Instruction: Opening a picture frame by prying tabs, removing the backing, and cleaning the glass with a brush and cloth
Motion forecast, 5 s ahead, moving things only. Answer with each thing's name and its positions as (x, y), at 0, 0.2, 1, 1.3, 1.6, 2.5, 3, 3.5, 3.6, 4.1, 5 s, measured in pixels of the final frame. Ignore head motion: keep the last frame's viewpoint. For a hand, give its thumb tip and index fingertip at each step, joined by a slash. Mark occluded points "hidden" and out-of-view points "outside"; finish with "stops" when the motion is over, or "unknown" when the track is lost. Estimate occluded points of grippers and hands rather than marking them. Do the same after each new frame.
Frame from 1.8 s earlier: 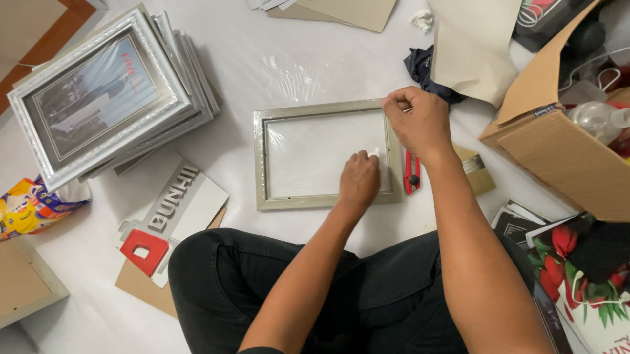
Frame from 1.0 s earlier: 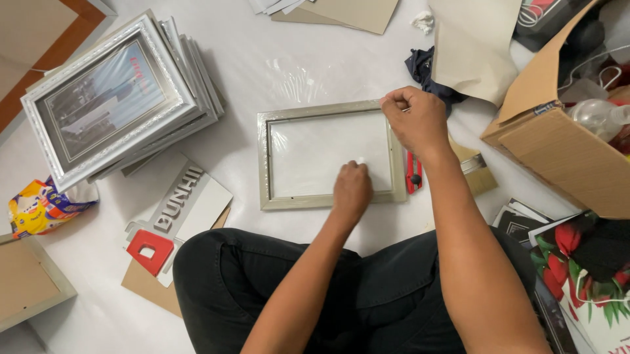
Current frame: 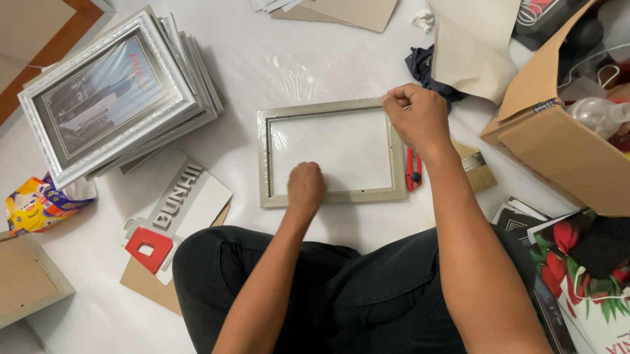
small white cloth wad: hidden hidden hidden (281, 138) (280, 119) hidden hidden hidden hidden (320, 130) hidden
left hand: (313, 181)/(315, 181) (366, 179)/(368, 177) (275, 182)/(280, 179) (277, 150)/(281, 150) (276, 130)/(277, 129) (283, 168)/(285, 170) (288, 133)/(291, 132) (293, 172)/(293, 177) (295, 178)/(294, 181) (308, 138)/(312, 137) (328, 186)/(332, 184)
right hand: (387, 103)/(386, 102) (387, 104)/(387, 102) (385, 105)/(386, 102) (385, 107)/(385, 103) (382, 107)/(383, 106) (364, 142)/(373, 133) (364, 145)/(371, 135) (354, 144)/(359, 134) (342, 145)/(347, 134) (332, 137)/(338, 126) (347, 143)/(357, 132)

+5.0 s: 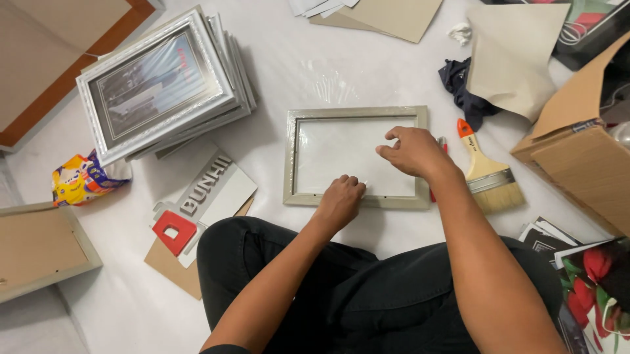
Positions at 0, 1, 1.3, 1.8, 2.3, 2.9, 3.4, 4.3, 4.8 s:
small white cloth wad: hidden (374, 162) (377, 186) hidden hidden hidden hidden (318, 183) hidden
left hand: (354, 194)/(358, 192) (366, 170)/(365, 171) (367, 194)/(369, 194) (369, 140)/(373, 136) (383, 186)/(385, 185) (388, 140)/(390, 138) (395, 158)/(396, 160) (313, 183)/(312, 181) (361, 183)/(362, 179)
right hand: (381, 152)/(390, 142) (387, 138)/(394, 129) (386, 141)/(394, 131) (387, 130)/(394, 122) (391, 136)/(398, 127) (411, 106)/(417, 104) (410, 106)/(414, 102) (399, 125)/(405, 116) (399, 121)/(404, 114)

